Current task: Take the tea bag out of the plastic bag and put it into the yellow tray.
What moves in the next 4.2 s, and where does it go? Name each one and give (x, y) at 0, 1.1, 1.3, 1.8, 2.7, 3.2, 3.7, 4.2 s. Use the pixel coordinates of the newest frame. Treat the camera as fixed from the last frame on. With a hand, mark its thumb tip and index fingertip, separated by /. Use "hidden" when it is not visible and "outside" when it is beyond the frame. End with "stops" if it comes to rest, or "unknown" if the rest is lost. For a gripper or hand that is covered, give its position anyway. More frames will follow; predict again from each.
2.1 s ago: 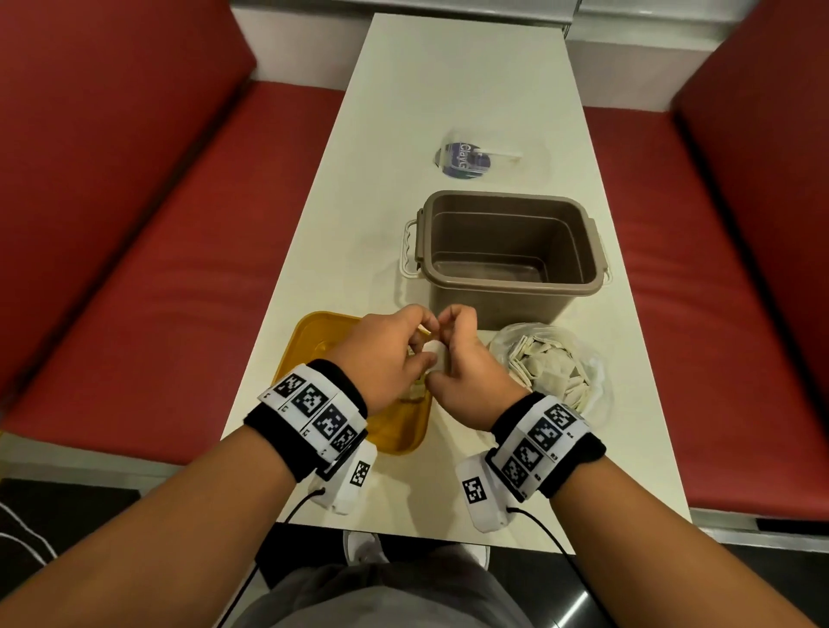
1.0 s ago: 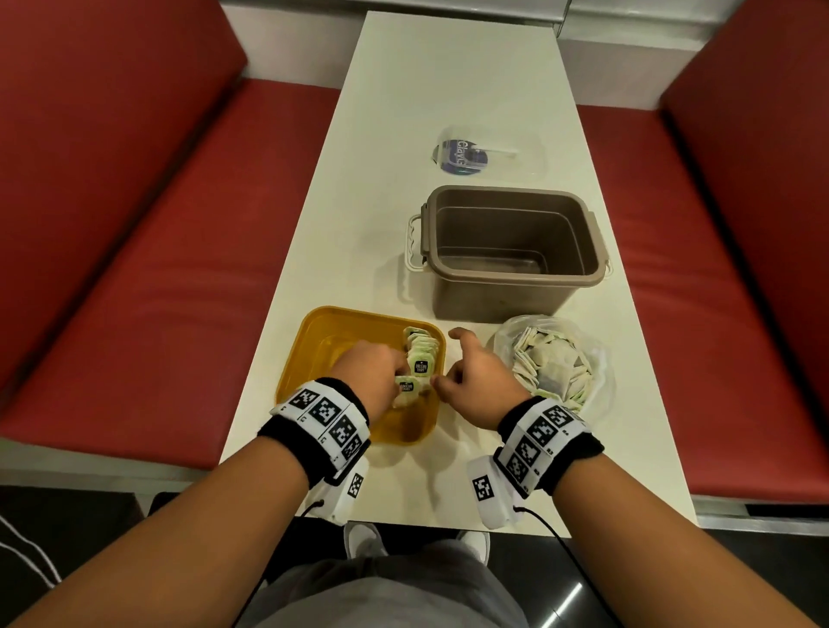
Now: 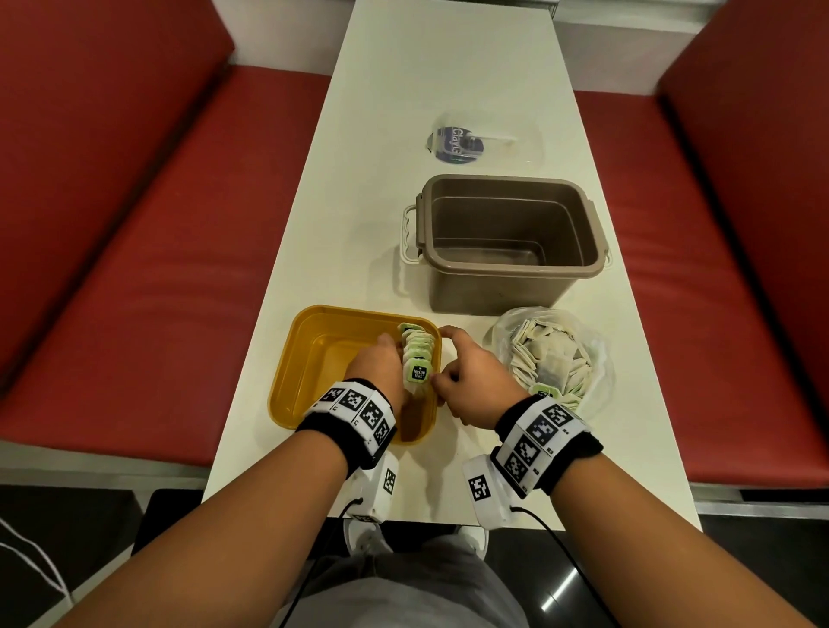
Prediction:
tea bag with green tag: hidden hidden hidden hidden (588, 336) (555, 336) (508, 321) (452, 321)
tea bag with green tag: hidden (556, 396) (562, 399) (589, 372) (622, 342) (579, 335) (533, 329) (489, 321)
left hand: (414, 377)/(396, 349) (546, 397)/(561, 382) (554, 387)/(558, 382) (575, 369)/(575, 361) (577, 318)/(576, 319) (537, 342)/(522, 328) (496, 303)/(499, 309) (454, 309)/(453, 312)
right hand: (435, 373)/(434, 328) (562, 418)/(571, 333) (559, 418)/(568, 332) (570, 390)/(566, 345) (593, 357)/(594, 311) (551, 326)/(553, 324) (491, 342)/(497, 330) (455, 337)/(459, 325)

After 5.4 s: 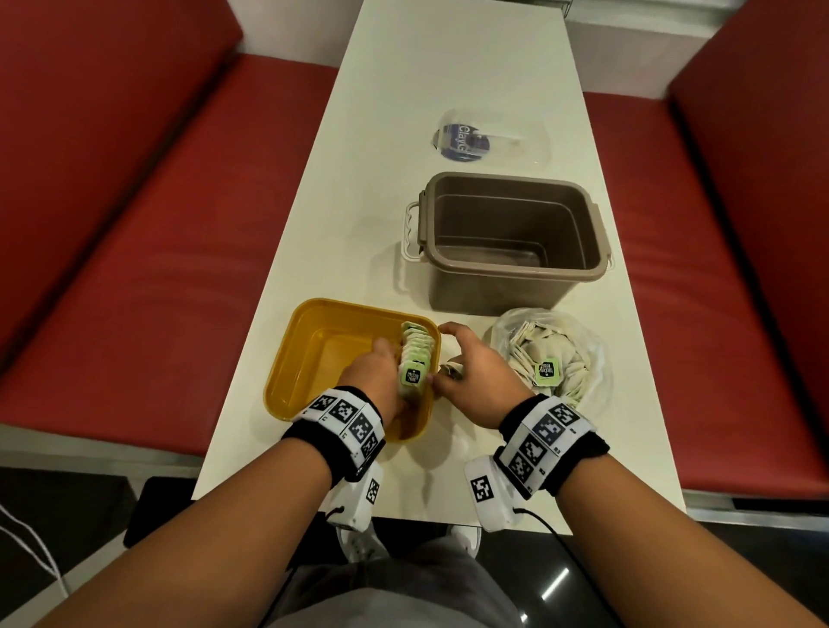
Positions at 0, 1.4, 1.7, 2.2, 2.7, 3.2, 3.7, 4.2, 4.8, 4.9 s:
tea bag with green tag: (451, 370) (395, 393) (405, 383) (412, 378) (413, 379) hidden hidden hidden hidden hidden
tea bag with green tag: hidden hidden hidden hidden hidden hidden hidden (567, 369) (599, 331) (600, 332)
tea bag with green tag: (547, 372) (547, 372) (547, 372) (547, 372) (547, 372) (555, 371) (552, 367) (601, 338) (614, 338) (617, 337)
left hand: (412, 391)/(393, 355) (385, 389)/(399, 382) (397, 394)/(404, 366) (403, 390)/(397, 352) (397, 382)/(389, 317) (555, 357)/(573, 347) (556, 350)/(563, 346) (565, 346)/(573, 328) (576, 324)/(572, 320) (575, 329)/(569, 327)
right hand: (432, 375)/(436, 324) (428, 365)/(434, 326) (430, 369)/(435, 321) (429, 371)/(431, 324) (439, 363)/(447, 313) (559, 402)/(571, 327) (562, 406)/(570, 332) (601, 345)/(616, 349) (591, 352)/(594, 338) (590, 338)/(593, 335)

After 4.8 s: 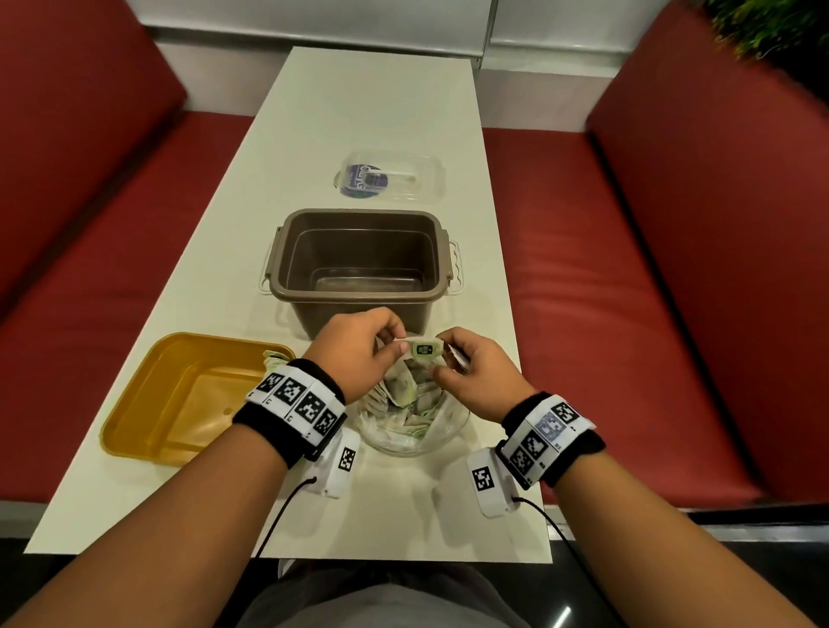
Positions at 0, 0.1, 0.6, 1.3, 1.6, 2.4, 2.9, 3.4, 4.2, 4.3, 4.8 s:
tea bag with green tag: (422, 348) (422, 349) (413, 348) (332, 345) (260, 356) (262, 419) (261, 417) (246, 419) hidden hidden hidden
tea bag with green tag: (456, 355) (459, 353) (442, 350) (377, 354) (330, 368) (310, 399) (309, 388) (273, 373) (264, 424) (267, 423) (276, 420)
left hand: (408, 343)/(403, 340) (406, 348)/(399, 346) (410, 338)/(408, 339) (341, 347)/(346, 342) (264, 353)/(274, 344) (268, 441)/(258, 394) (260, 417)/(260, 397) (252, 359)/(257, 360) (258, 441)/(250, 416) (262, 454)/(253, 404) (271, 429)/(272, 357)
right hand: (432, 369)/(431, 356) (429, 356)/(430, 353) (407, 366)/(410, 349) (340, 363)/(351, 358) (295, 373)/(300, 367) (272, 422)/(281, 378) (290, 400)/(303, 381) (259, 385)/(271, 380) (279, 407)/(294, 350) stops

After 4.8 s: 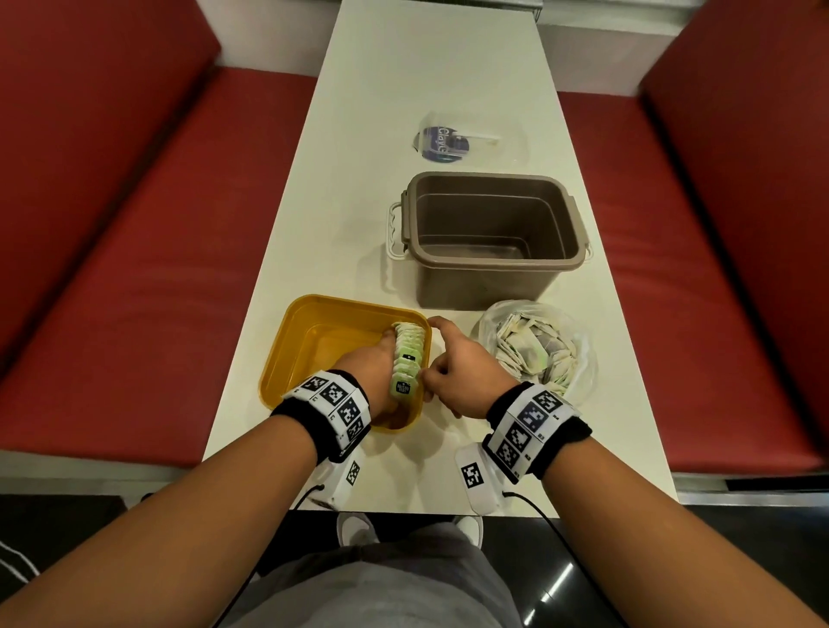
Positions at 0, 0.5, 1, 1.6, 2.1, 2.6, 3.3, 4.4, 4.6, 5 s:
tea bag with green tag: hidden hidden (536, 364) (568, 341) (574, 338) (584, 340) (529, 342) (434, 357) stops
tea bag with green tag: hidden hidden hidden hidden (547, 354) (563, 331) (512, 334) (393, 394) (395, 393) (399, 390)
left hand: (405, 394)/(395, 324) (503, 334)/(507, 316) (523, 349)/(518, 350) (560, 345)/(558, 333) (535, 362)/(527, 348) (528, 323)/(546, 314) (504, 320)/(504, 321) (398, 414)/(379, 375) (406, 411)/(381, 369) (402, 403)/(382, 362)
right hand: (426, 372)/(425, 317) (536, 341)/(532, 306) (549, 393)/(557, 323) (556, 357)/(573, 356) (578, 348)/(558, 345) (570, 345)/(559, 336) (495, 351)/(510, 350) (418, 360)/(426, 326) (418, 363)/(425, 326) (420, 356)/(438, 341)

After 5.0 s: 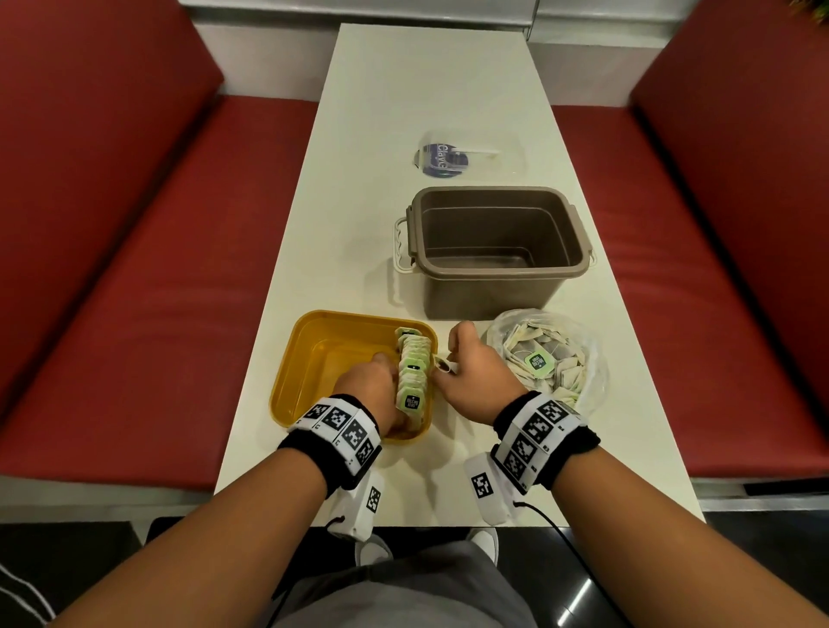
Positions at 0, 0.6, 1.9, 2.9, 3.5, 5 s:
tea bag with green tag: (444, 364) (424, 344) (412, 405) hidden hidden hidden
left hand: (415, 415)/(393, 374) (422, 337)/(420, 337) (412, 410)/(397, 372) (500, 346)/(503, 329) (542, 326)/(544, 323) (545, 331)/(540, 329)
right hand: (432, 367)/(449, 351) (411, 357)/(419, 356) (429, 389)/(432, 337) (528, 351)/(523, 323) (547, 372)/(550, 326) (542, 355)/(552, 344)

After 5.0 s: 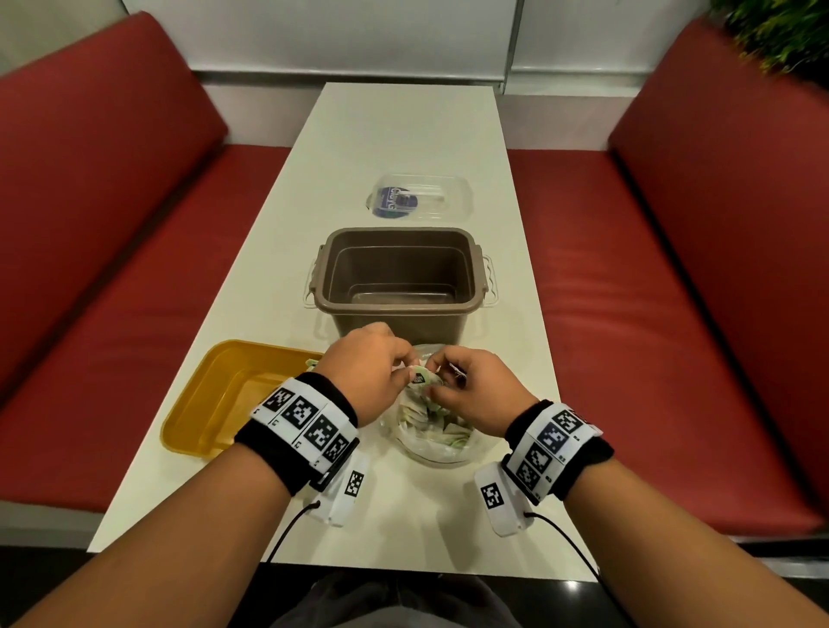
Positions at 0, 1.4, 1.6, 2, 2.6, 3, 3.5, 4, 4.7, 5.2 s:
tea bag with green tag: (421, 377) (289, 439) (289, 441) (281, 440) (270, 448) hidden hidden hidden hidden hidden
tea bag with green tag: (452, 373) (344, 414) (344, 415) (342, 406) (300, 395) (274, 449) (291, 445) (304, 443) hidden hidden
left hand: (419, 366)/(418, 364) (302, 451)/(292, 405) (303, 459)/(295, 407) (294, 458)/(292, 406) (292, 386)/(293, 387) (267, 441)/(279, 440) (296, 467)/(287, 424) (300, 455)/(293, 413) (428, 389)/(432, 381) (432, 371)/(429, 378)
right hand: (423, 390)/(429, 380) (309, 443)/(317, 394) (310, 443)/(320, 395) (328, 423)/(340, 400) (295, 411)/(308, 411) (311, 421)/(321, 380) (312, 427)/(322, 383) (310, 427)/(323, 381) (436, 419)/(452, 365) (455, 424)/(464, 368)

